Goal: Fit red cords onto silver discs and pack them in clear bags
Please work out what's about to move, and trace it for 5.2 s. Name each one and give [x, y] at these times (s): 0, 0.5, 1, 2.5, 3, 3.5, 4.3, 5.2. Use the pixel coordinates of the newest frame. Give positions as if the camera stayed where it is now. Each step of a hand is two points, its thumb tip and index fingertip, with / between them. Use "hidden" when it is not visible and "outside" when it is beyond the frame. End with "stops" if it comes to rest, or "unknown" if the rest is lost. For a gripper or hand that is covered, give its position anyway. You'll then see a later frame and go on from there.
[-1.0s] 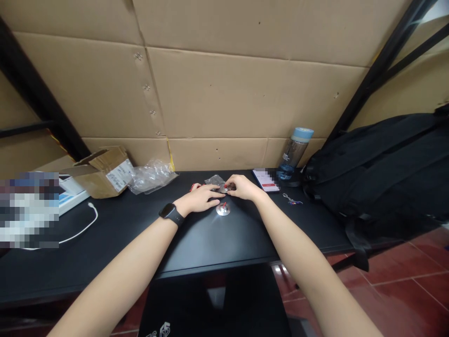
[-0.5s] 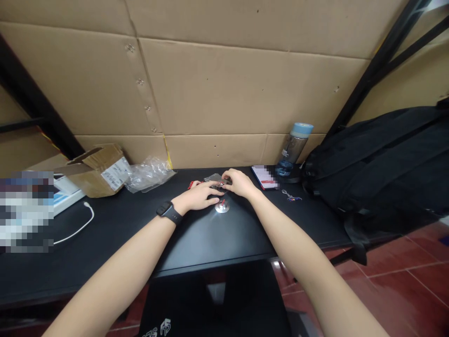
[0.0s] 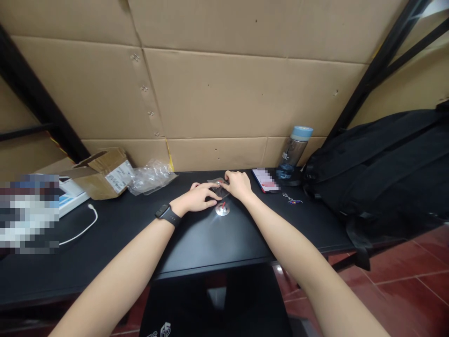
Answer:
small clear plastic bag: [217, 186] [219, 189] [218, 184] [218, 183] [180, 174] [189, 175] [185, 173] [185, 173]
left hand: [213, 202]/[221, 201] [206, 191]/[217, 183] [210, 189]/[209, 191] [213, 185]/[214, 185] [179, 174]/[178, 167] [184, 176]/[188, 172] [204, 197]/[204, 195] [206, 185]/[208, 187]
right hand: [222, 184]/[226, 181] [231, 189]/[226, 184] [227, 188]/[227, 188] [225, 179]/[223, 180] [229, 179]/[226, 174] [230, 179]/[227, 176] [242, 187]/[238, 180] [245, 189]/[240, 182]

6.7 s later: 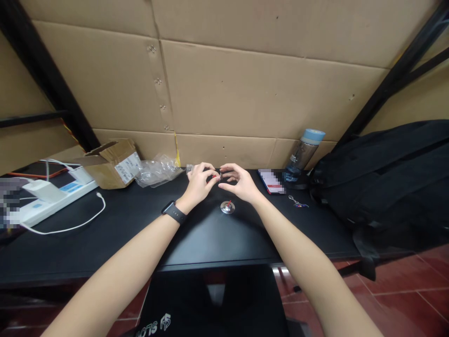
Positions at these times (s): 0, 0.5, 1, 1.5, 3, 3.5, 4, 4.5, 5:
silver disc: [227, 207] [227, 207] [227, 207] [227, 207] [227, 207] [227, 207] [227, 207] [228, 210] [218, 205]
silver disc: [220, 175] [219, 176] [219, 176] [219, 177] [235, 185] [233, 187] [231, 187] [234, 192] [231, 193]
short red cord: [214, 176] [214, 177] [219, 176] [220, 177] [238, 183] [236, 185] [235, 185] [237, 189] [234, 190]
right hand: [220, 186]/[222, 170] [218, 187]/[224, 175] [219, 185]/[226, 178] [219, 184]/[222, 180] [238, 183]/[240, 185] [237, 183]/[238, 185] [238, 183]/[238, 185] [239, 192]/[233, 186] [236, 193]/[231, 192]

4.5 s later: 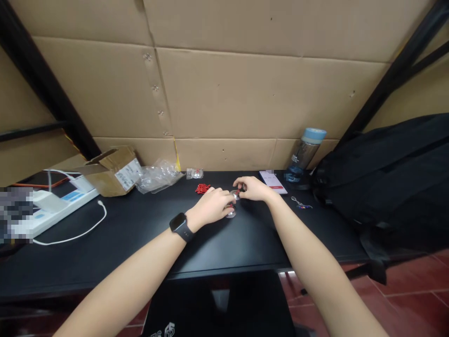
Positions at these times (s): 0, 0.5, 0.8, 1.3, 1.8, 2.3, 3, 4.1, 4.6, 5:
silver disc: [230, 213] [220, 208] [218, 209] [219, 199] [219, 181] [220, 193] [219, 191] [244, 185] [244, 195] [241, 194]
silver disc: [236, 194] [233, 195] [232, 197] [230, 192] [223, 180] [222, 193] [222, 191] [246, 186] [246, 196] [242, 194]
short red cord: [239, 191] [236, 192] [235, 193] [233, 189] [227, 177] [226, 190] [225, 190] [247, 184] [246, 192] [241, 192]
left hand: [233, 207]/[234, 204] [222, 204]/[220, 209] [219, 205]/[217, 208] [217, 197]/[216, 199] [215, 182]/[215, 185] [218, 193]/[217, 194] [186, 178]/[183, 172] [233, 216]/[237, 206] stops
right hand: [241, 194]/[235, 188] [237, 195]/[233, 194] [236, 196]/[231, 196] [233, 191]/[231, 192] [225, 179]/[227, 179] [225, 194]/[219, 188] [219, 200]/[217, 186] [248, 194]/[239, 183] [247, 202]/[244, 196] [243, 204]/[241, 196]

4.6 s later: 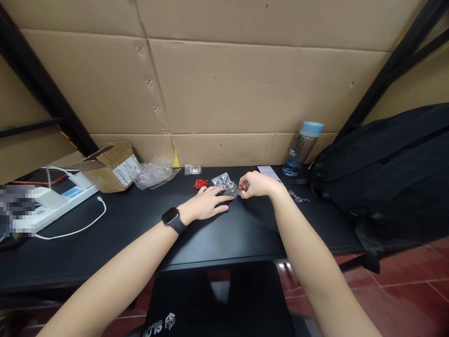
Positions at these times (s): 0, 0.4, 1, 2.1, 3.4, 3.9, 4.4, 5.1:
silver disc: [241, 190] [238, 190] [232, 192] hidden hidden hidden hidden hidden
silver disc: [243, 191] [239, 190] [235, 193] hidden hidden hidden hidden hidden
short red cord: [243, 187] [238, 187] [233, 189] hidden hidden hidden hidden hidden
left hand: [228, 208]/[234, 199] [228, 208]/[234, 200] [228, 209]/[235, 200] [227, 208]/[233, 201] [217, 184]/[214, 193] [225, 191]/[227, 185] [222, 194]/[224, 186] [221, 192]/[221, 189]
right hand: [244, 197]/[242, 191] [240, 199]/[238, 192] [238, 197]/[234, 193] [230, 183]/[228, 177] [235, 189]/[235, 191] [234, 189]/[237, 190] [230, 191]/[222, 187] [229, 192]/[227, 187]

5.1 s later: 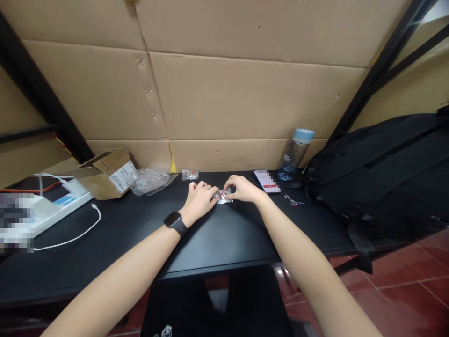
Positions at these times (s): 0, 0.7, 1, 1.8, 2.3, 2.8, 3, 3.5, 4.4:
small clear plastic bag: [224, 196] [216, 175] [209, 175] [206, 173] stops
silver disc: hidden hidden hidden [243, 187] [242, 184] [216, 180] [212, 181] [211, 181] [215, 186]
left hand: [219, 197]/[219, 194] [191, 182]/[194, 182] [195, 187]/[200, 184] [201, 188]/[201, 191] [210, 189]/[210, 190] [209, 184]/[210, 184] [209, 182]/[210, 182] [207, 182]/[209, 182] [213, 185]/[213, 186]
right hand: [226, 197]/[225, 192] [225, 184]/[219, 179] [220, 182]/[212, 176] [241, 190]/[234, 178] [246, 188]/[239, 180] [218, 190]/[215, 172] [214, 192]/[214, 174] [210, 192]/[216, 181] [216, 186]/[216, 189]

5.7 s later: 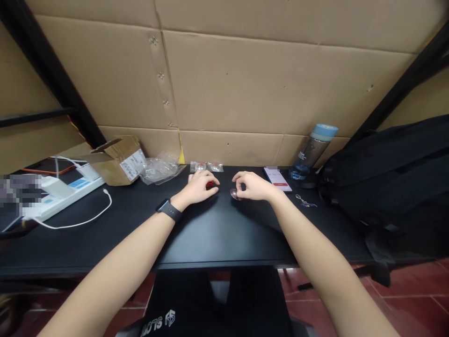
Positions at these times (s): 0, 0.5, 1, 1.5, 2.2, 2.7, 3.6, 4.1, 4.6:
silver disc: hidden hidden hidden [252, 181] [252, 183] [251, 183] [239, 173] [221, 174] [220, 177]
left hand: [217, 188]/[219, 186] [233, 200]/[233, 194] [221, 191]/[224, 185] [209, 185]/[208, 187] [217, 182]/[215, 182] [216, 181]/[217, 180] [221, 178]/[220, 181] stops
right hand: [238, 194]/[242, 195] [235, 193]/[238, 195] [235, 192]/[238, 193] [252, 186]/[246, 179] [255, 188]/[249, 182] [254, 190]/[251, 185] [240, 180]/[236, 172] [222, 185]/[223, 172] [223, 180]/[225, 181]

